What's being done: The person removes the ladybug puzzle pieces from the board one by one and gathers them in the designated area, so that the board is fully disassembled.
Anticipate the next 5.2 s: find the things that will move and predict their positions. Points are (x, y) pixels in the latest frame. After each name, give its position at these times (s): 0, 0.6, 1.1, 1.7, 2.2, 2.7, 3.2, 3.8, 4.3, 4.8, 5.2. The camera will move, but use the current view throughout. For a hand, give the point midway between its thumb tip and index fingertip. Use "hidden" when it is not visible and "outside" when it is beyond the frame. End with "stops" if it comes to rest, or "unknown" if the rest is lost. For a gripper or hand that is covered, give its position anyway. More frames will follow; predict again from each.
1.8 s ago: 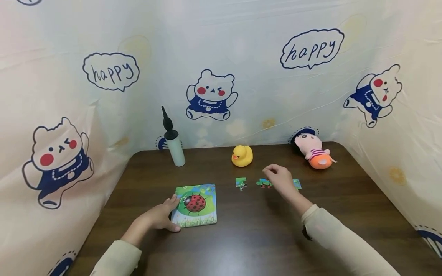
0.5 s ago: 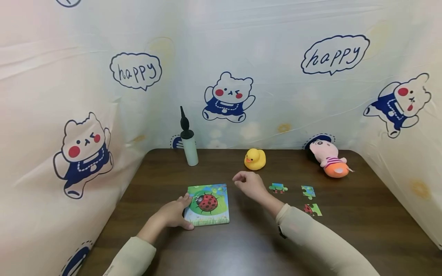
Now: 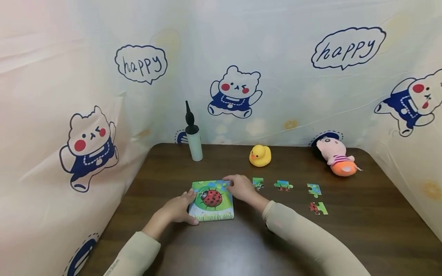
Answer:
red spotted ladybug body puzzle piece: (212, 199) (212, 199) (210, 198) (208, 198) (209, 196) (229, 193) (268, 199) (285, 204) stops
right hand: (218, 185) (204, 196) (204, 194) (200, 191) (200, 187) (222, 185) (261, 188) (277, 195) (281, 195) (279, 195) (277, 194)

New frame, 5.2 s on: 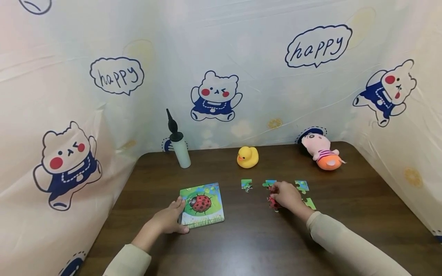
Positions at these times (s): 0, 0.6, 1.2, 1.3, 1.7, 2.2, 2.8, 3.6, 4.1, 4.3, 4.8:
green ladybug head puzzle piece: (189, 205) (189, 205) (189, 205) (189, 205) (189, 205) (189, 205) (188, 204) (186, 203) (202, 195) (221, 194) (241, 202)
left hand: (180, 217) (176, 214) (172, 216) (173, 215) (173, 217) (173, 216) (174, 212) (174, 213) stops
right hand: (264, 194) (244, 186) (208, 189) (203, 189) (187, 192) (181, 209) (181, 208) (179, 200) (199, 194) (216, 194) (237, 200)

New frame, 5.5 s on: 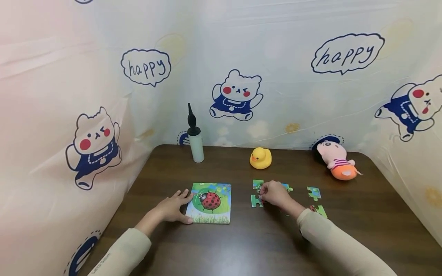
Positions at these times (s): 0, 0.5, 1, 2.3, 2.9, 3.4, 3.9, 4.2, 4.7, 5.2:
right hand: (255, 198) (255, 197) (233, 196) (209, 208) (209, 212) (213, 217) (213, 212) (212, 208) (208, 207) (212, 208)

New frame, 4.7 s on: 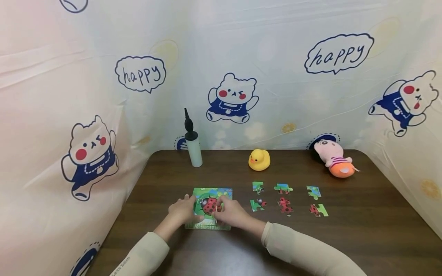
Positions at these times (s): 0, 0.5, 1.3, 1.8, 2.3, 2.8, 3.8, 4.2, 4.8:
light green and white corner puzzle piece: (220, 219) (220, 218) (212, 216) (234, 201) (283, 195) (318, 221) (333, 235) (334, 235) (327, 230)
right hand: (208, 212) (213, 212) (208, 210) (231, 197) (279, 193) (311, 216) (327, 229) (326, 221) (298, 209)

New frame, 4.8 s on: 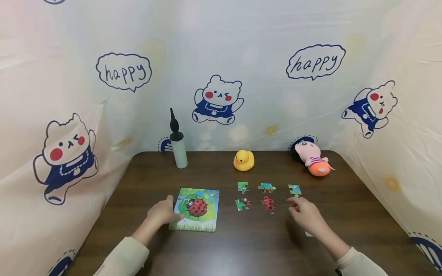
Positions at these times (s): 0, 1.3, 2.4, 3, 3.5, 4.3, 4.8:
green and white grass edge puzzle piece: (194, 224) (194, 224) (194, 224) (192, 224) (192, 219) (216, 217) (251, 225)
right hand: (282, 206) (204, 206) (194, 223) (194, 219) (192, 215) (217, 212) (251, 219)

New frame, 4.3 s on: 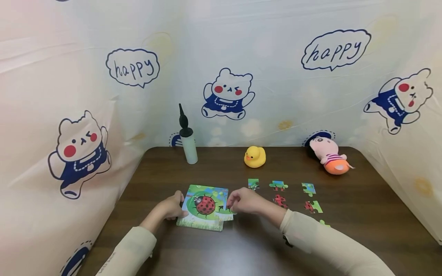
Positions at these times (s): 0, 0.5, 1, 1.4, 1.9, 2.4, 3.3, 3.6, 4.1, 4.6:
green and white grass edge puzzle piece: (224, 215) (261, 225) (281, 225) (284, 227) (286, 230) (285, 230) (285, 230) (285, 230) hidden hidden
right hand: (225, 210) (260, 219) (281, 220) (284, 221) (286, 222) (278, 209) (240, 201) (222, 202) (200, 205) (193, 220)

